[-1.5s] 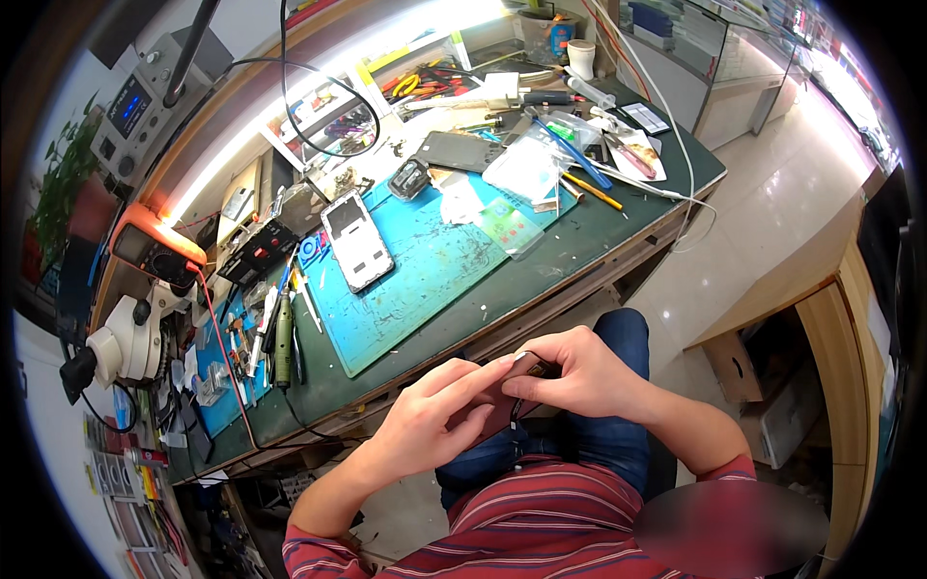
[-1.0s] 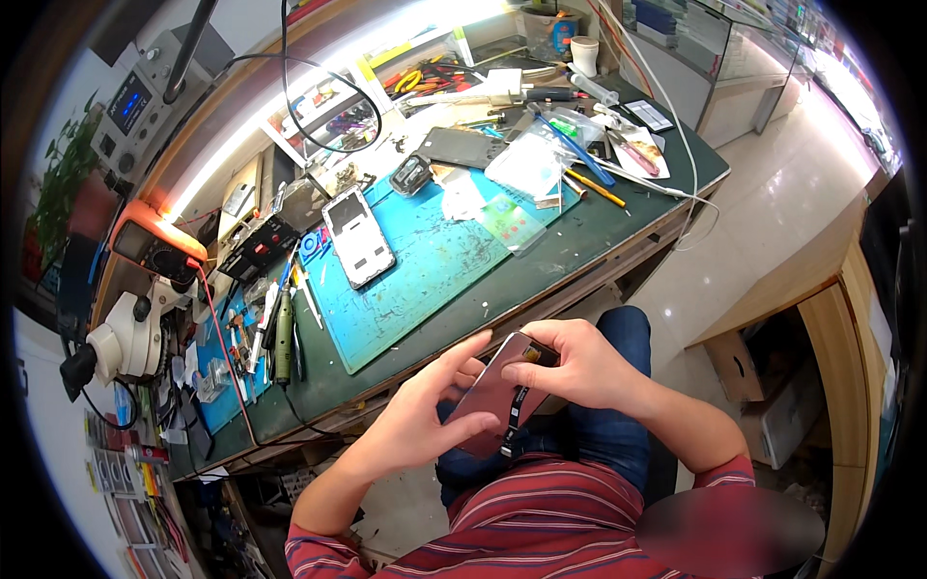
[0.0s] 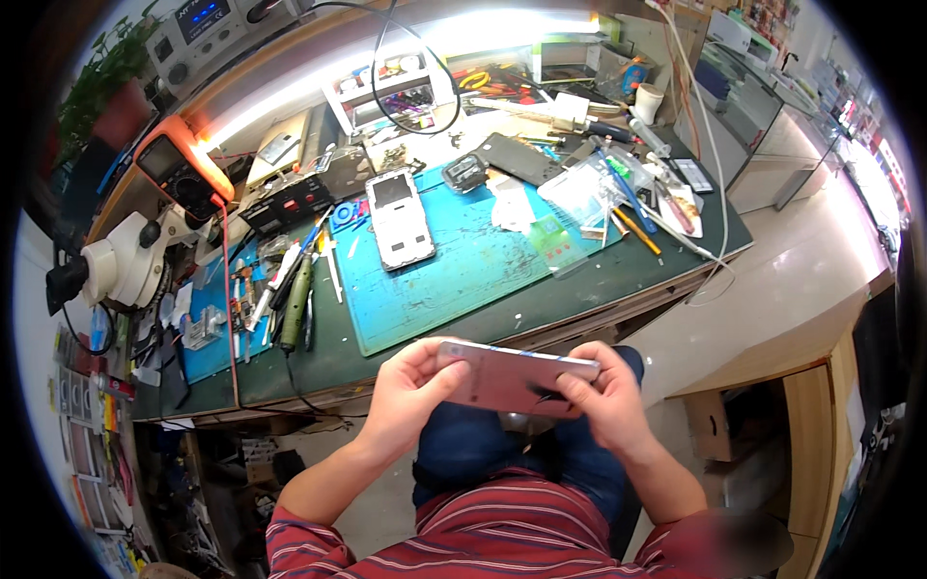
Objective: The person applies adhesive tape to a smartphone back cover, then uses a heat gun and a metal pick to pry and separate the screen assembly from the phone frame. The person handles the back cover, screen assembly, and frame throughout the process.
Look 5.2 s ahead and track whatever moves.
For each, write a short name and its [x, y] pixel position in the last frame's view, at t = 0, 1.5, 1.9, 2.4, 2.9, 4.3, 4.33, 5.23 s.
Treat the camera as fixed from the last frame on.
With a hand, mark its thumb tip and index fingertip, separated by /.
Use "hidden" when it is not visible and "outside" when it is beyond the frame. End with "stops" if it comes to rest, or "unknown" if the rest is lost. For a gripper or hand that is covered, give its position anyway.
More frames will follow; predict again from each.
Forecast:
silver-backed phone screen panel with flex cable: [517, 379] [447, 314] [415, 338] [388, 363] [373, 376] [389, 381] stops
small thin metal blade: [352, 248] [352, 248] [352, 248] [374, 247] [401, 246] [450, 330] stops
left hand: [460, 368]/[467, 345] [398, 312]/[408, 289] [373, 340]/[379, 309] [351, 360]/[361, 335] [355, 332]/[368, 323] [411, 328]/[420, 332] stops
right hand: [561, 381]/[564, 361] [558, 232]/[561, 221] [526, 233]/[536, 225] [376, 247]/[376, 242] [413, 252]/[394, 244] [464, 329]/[454, 321] [464, 329]/[454, 321] [472, 332]/[454, 323]

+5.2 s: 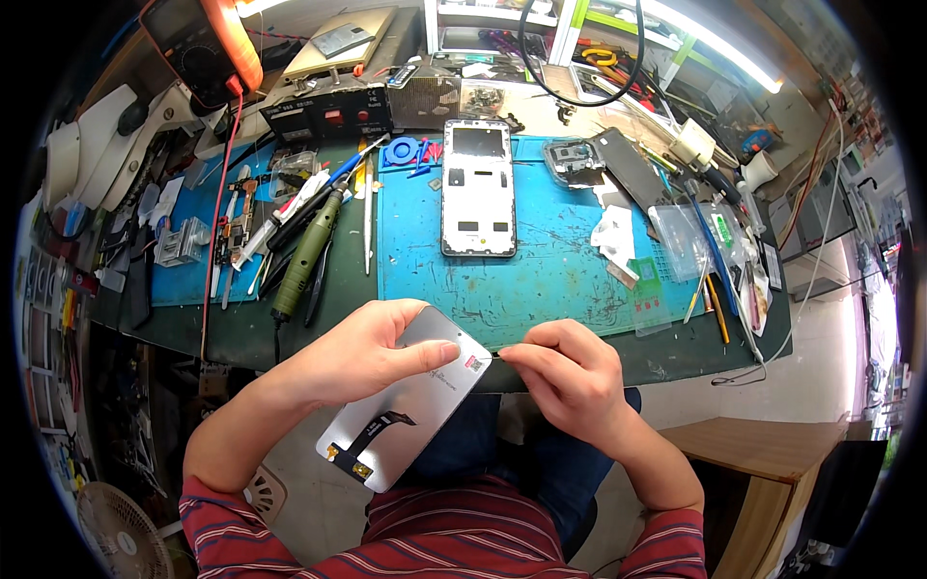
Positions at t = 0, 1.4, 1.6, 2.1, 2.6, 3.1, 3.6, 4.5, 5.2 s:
silver-backed phone screen panel with flex cable: [407, 398] [401, 419] [399, 420] [396, 421] [398, 421] [403, 419] [398, 422] [445, 385] [574, 339]
small thin metal blade: [497, 355] [483, 353] [480, 358] [476, 361] [479, 361] [489, 358] [481, 363] [615, 261] hidden
left hand: [458, 348]/[458, 343] [451, 408]/[462, 386] [454, 413]/[463, 392] [454, 412]/[461, 397] [454, 411]/[463, 393] [456, 406]/[463, 391] [454, 411]/[463, 398] [470, 348]/[485, 323] [483, 403]/[505, 392]
right hand: [524, 363]/[512, 353] [508, 337]/[492, 334] [507, 347]/[489, 345] [507, 357]/[487, 353] [510, 354]/[488, 351] [520, 350]/[496, 349] [514, 350]/[488, 349] [614, 281]/[605, 270] [591, 362]/[585, 328]

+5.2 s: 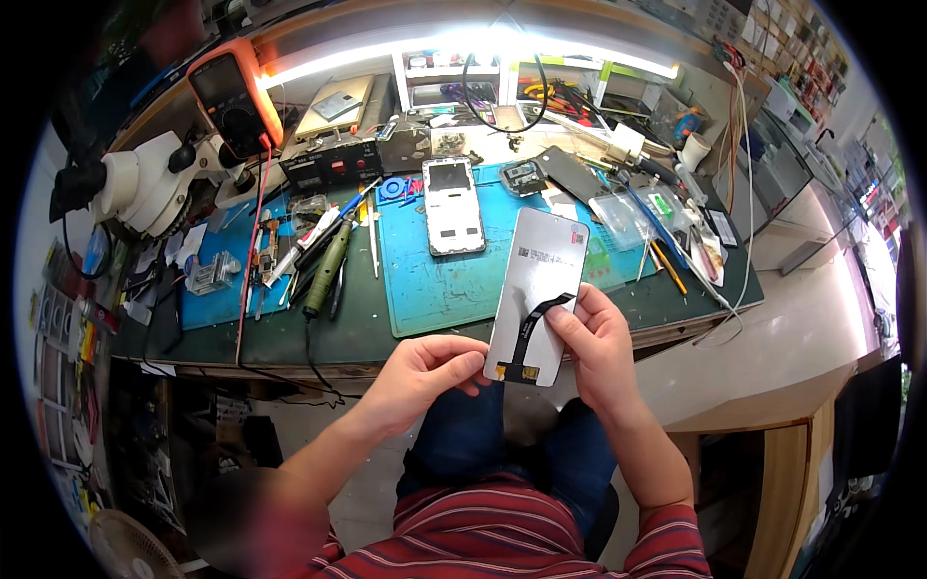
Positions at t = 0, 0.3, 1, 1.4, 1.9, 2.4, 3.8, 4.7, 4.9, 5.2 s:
silver-backed phone screen panel with flex cable: [537, 297] [535, 297] [534, 300] [530, 301] [530, 303] [523, 320] [467, 421] [504, 322] [520, 312] [487, 336]
long thin white tape strip: hidden hidden [466, 342] [461, 345] [462, 345] [471, 356] [452, 348] [559, 425] [577, 388] [558, 430]
left hand: [475, 356]/[493, 353] [470, 359]/[484, 354] [459, 357]/[454, 330] [450, 354]/[445, 324] [453, 356]/[449, 325] [443, 344]/[444, 307] [566, 200]/[591, 162] [577, 573]/[605, 567] [510, 574]/[550, 570] [468, 328]/[476, 303]
right hand: [553, 310]/[546, 290] [548, 310]/[541, 289] [550, 307]/[546, 283] [546, 311]/[541, 287] [546, 311]/[542, 288] [541, 328]/[529, 297] [495, 429]/[476, 401] [519, 337]/[548, 279] [533, 333]/[579, 263] [505, 367]/[555, 276]

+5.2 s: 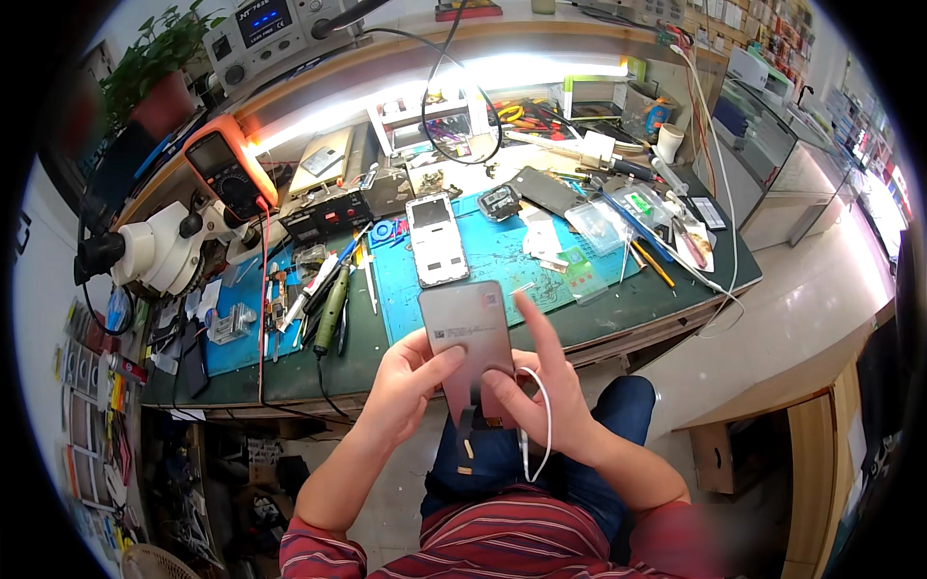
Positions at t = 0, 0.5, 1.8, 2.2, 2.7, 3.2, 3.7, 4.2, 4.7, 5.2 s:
silver-backed phone screen panel with flex cable: [471, 355] [408, 308] [457, 332] [449, 336] [457, 334] [453, 334] [462, 339] [463, 346] [465, 350] [470, 357]
left hand: [453, 350]/[462, 326] [381, 299]/[385, 288] [442, 326]/[445, 303] [436, 330]/[438, 306] [447, 331]/[444, 308] [443, 325]/[440, 309] [449, 337]/[446, 314] [453, 344]/[449, 318] [457, 351]/[454, 323] [464, 360]/[462, 329]
right hand: [490, 381]/[524, 292] [550, 412]/[541, 395] [524, 388]/[506, 376] [512, 395]/[500, 379] [500, 396]/[512, 343] [478, 429]/[495, 346] [482, 414]/[507, 324] [492, 408]/[507, 318] [484, 405]/[497, 316] [476, 389]/[492, 303]

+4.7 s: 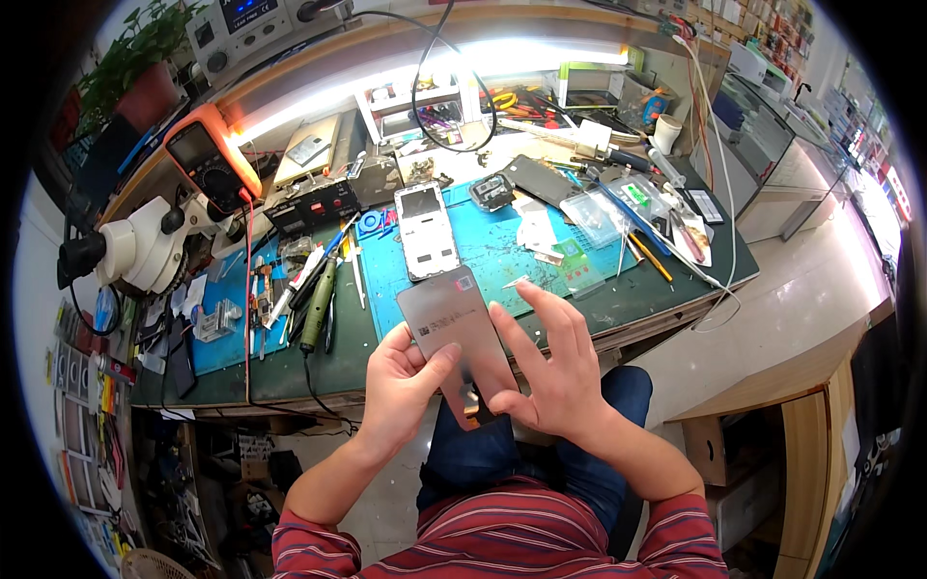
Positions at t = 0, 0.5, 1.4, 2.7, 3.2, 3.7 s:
silver-backed phone screen panel with flex cable: [459, 346] [464, 354] [471, 370] [482, 417] [484, 422] [483, 427]
left hand: [451, 347]/[447, 317] [458, 357]/[455, 324] [464, 372]/[466, 343] [480, 409]/[488, 386] [482, 415]/[491, 393] [485, 421]/[497, 401]
right hand: [479, 406]/[493, 311] [472, 389]/[488, 298] [491, 373]/[509, 284] [526, 414]/[526, 341] [520, 424]/[512, 340] [519, 442]/[497, 355]

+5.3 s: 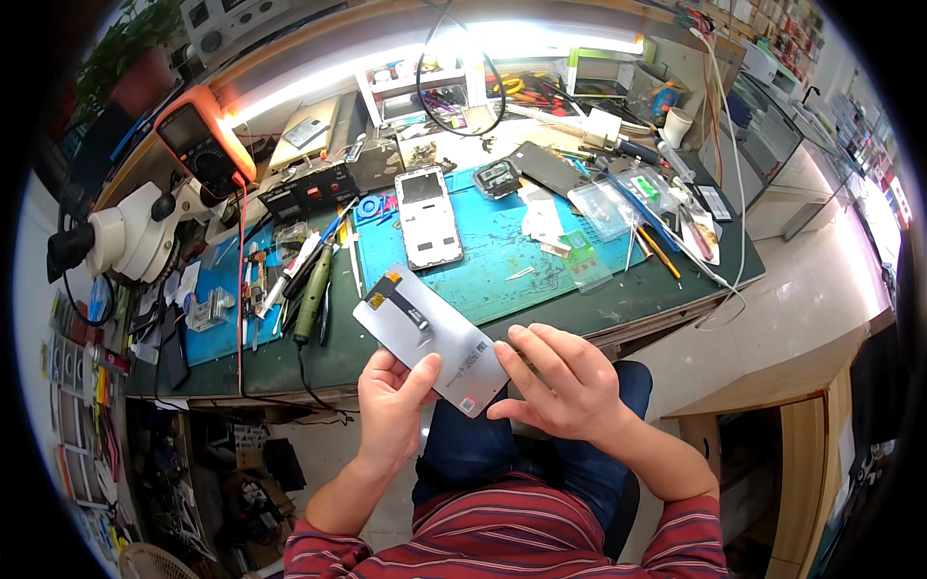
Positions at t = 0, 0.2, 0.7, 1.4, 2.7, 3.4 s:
silver-backed phone screen panel with flex cable: [432, 340] [444, 343] [443, 342] [448, 350] [455, 354] [465, 361]
left hand: [431, 356]/[428, 338] [442, 362]/[438, 344] [441, 361]/[438, 345] [454, 377]/[449, 350] [464, 387]/[462, 358] [480, 400]/[478, 372]
right hand: [488, 410]/[502, 347] [501, 399]/[516, 336] [489, 413]/[498, 340] [481, 409]/[498, 336] [489, 382]/[482, 321] [475, 374]/[487, 289]

